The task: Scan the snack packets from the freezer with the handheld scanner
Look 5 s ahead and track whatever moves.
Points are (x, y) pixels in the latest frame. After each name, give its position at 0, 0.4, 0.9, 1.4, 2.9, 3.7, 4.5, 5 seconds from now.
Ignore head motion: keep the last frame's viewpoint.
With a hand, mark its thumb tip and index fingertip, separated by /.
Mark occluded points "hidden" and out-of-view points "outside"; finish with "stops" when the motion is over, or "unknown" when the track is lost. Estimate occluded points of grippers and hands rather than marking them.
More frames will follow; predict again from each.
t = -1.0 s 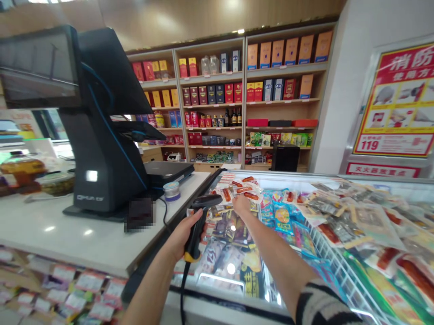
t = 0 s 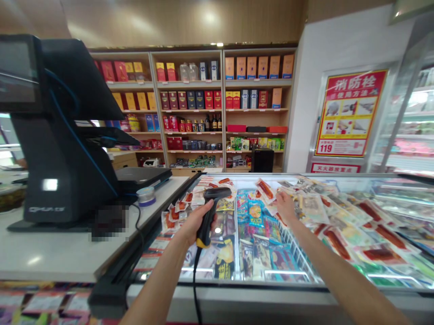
black and yellow handheld barcode scanner: (210, 212) (196, 212) (197, 214) (213, 215) (203, 213) (196, 211) (194, 213) (214, 215)
clear packet of red snack: hidden (223, 193) (230, 195) (249, 190) hidden hidden hidden hidden
clear packet of red snack: hidden hidden (218, 189) (218, 189) (240, 189) hidden hidden hidden
white-backed snack packet: hidden hidden hidden hidden hidden hidden (230, 189) (255, 196)
left hand: (212, 203)/(215, 213) (199, 203)/(201, 212) (201, 204)/(202, 214) (217, 204)/(219, 213) (206, 202)/(208, 213) (200, 200)/(201, 210) (199, 201)/(200, 212) (218, 203)/(219, 214)

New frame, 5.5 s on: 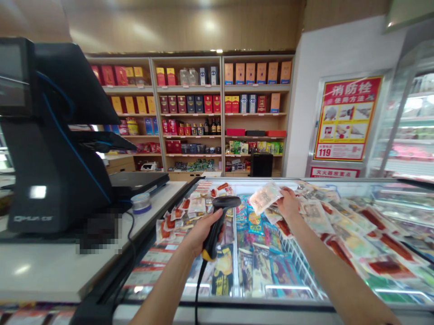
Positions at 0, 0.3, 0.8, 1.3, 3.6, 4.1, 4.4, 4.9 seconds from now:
black and yellow handheld barcode scanner: (218, 223) (223, 224) (236, 219) (245, 212) (264, 219) (269, 223) (266, 226) (259, 230)
white-backed snack packet: (265, 198) (270, 196) (279, 195) (310, 198) stops
large pale yellow and white snack packet: hidden hidden hidden hidden (222, 212) (225, 210) (230, 212) (209, 211)
left hand: (221, 211)/(223, 222) (227, 213)/(229, 222) (239, 209)/(239, 218) (251, 207)/(249, 211) (222, 213)/(221, 210) (227, 210)/(224, 206) (231, 212)/(230, 210) (210, 211)/(214, 206)

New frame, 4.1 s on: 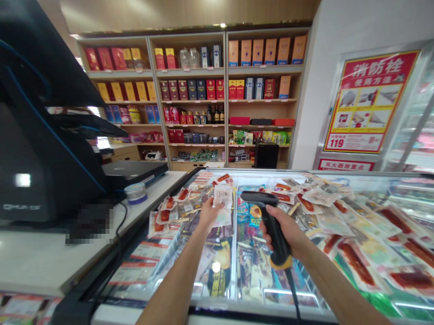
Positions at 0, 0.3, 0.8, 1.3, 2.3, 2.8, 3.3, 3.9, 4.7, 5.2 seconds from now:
black and yellow handheld barcode scanner: (271, 224) (268, 228) (259, 231) (259, 233) (318, 203) (286, 221) (285, 220) (283, 222) (301, 208) (288, 214)
large pale yellow and white snack packet: (222, 204) (227, 207) (203, 206) (207, 206) (254, 222) stops
clear packet of dark snack: hidden hidden hidden hidden hidden (225, 198) (237, 192) (249, 196) (272, 204) (272, 204)
clear packet of red snack: hidden hidden hidden hidden hidden hidden hidden hidden (217, 185) (235, 191)
left hand: (225, 204)/(222, 199) (229, 207)/(228, 204) (205, 205)/(210, 200) (211, 205)/(214, 202) (246, 189)/(244, 188) (221, 202)/(213, 198) (230, 194)/(227, 192) unknown
right hand: (267, 209)/(263, 226) (261, 220)/(262, 227) (258, 241)/(256, 239) (260, 245)/(255, 239) (313, 193)/(312, 202) (280, 206)/(280, 219) (281, 206)/(280, 219) (279, 207)/(276, 221) (299, 196)/(293, 210) (289, 200)/(277, 205)

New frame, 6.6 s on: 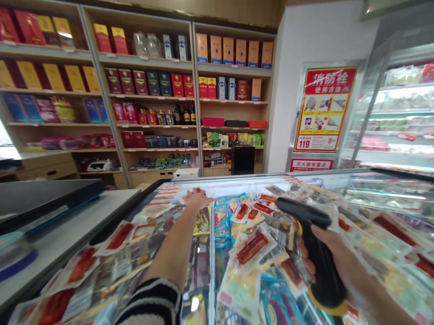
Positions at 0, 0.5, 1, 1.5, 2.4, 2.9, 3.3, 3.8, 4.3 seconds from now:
black and yellow handheld barcode scanner: (317, 248) (309, 264) (296, 257) (287, 284) (282, 304) (300, 285) (321, 253) (281, 310) (283, 307)
red and white labelled snack packet: hidden (176, 271) (167, 308) (167, 308) (167, 308) (167, 308) (167, 308) (175, 282) (190, 266)
clear packet of red snack: (193, 201) (193, 201) (194, 223) (197, 254) (197, 266) (202, 254) (262, 226) hidden hidden
left hand: (210, 197)/(205, 191) (183, 236)/(181, 230) unknown
right hand: (310, 229)/(301, 248) (302, 241)/(290, 249) (293, 240)/(289, 266) (280, 261)/(278, 291) (272, 272)/(272, 315) (291, 255)/(291, 288) (316, 233)/(309, 252) (272, 276)/(269, 312) (273, 276)/(270, 315)

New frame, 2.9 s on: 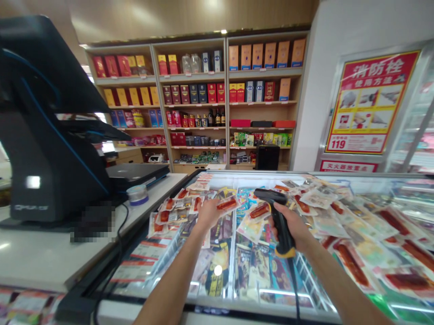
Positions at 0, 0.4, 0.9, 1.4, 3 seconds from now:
black and yellow handheld barcode scanner: (279, 218) (297, 209) (265, 225) (267, 225) (288, 210)
red and white labelled snack packet: (205, 238) (205, 238) (210, 224) (219, 217) hidden
clear packet of red snack: (227, 204) (265, 195) hidden hidden hidden
left hand: (225, 209)/(221, 208) (264, 202)/(254, 194) (212, 222)/(207, 218) (217, 219)/(219, 218) (202, 209)/(198, 206)
right hand: (276, 205)/(273, 220) (296, 198)/(290, 208) (263, 211)/(259, 226) (264, 212)/(260, 228) (286, 201)/(283, 208)

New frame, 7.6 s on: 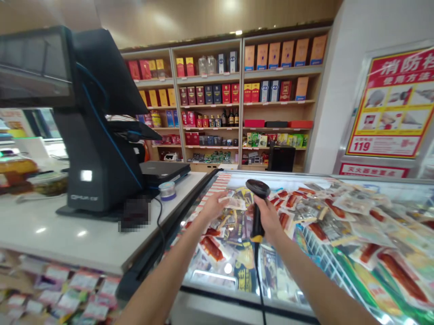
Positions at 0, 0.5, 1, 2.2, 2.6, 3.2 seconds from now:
black and yellow handheld barcode scanner: (258, 206) (209, 212) (217, 227) (265, 231) (272, 231) (216, 222)
small white-backed snack packet: (234, 202) (229, 201) (261, 189) (298, 199) (302, 200) hidden
left hand: (230, 203)/(232, 199) (210, 208)/(215, 215) (217, 217)/(223, 230) (262, 216)/(271, 229) (270, 215)/(281, 226) (218, 209)/(224, 220)
right hand: (256, 197)/(252, 200) (233, 197)/(236, 191) (261, 188)/(260, 189) (302, 198)/(301, 192) (307, 199)/(307, 191) (332, 185)/(336, 180)

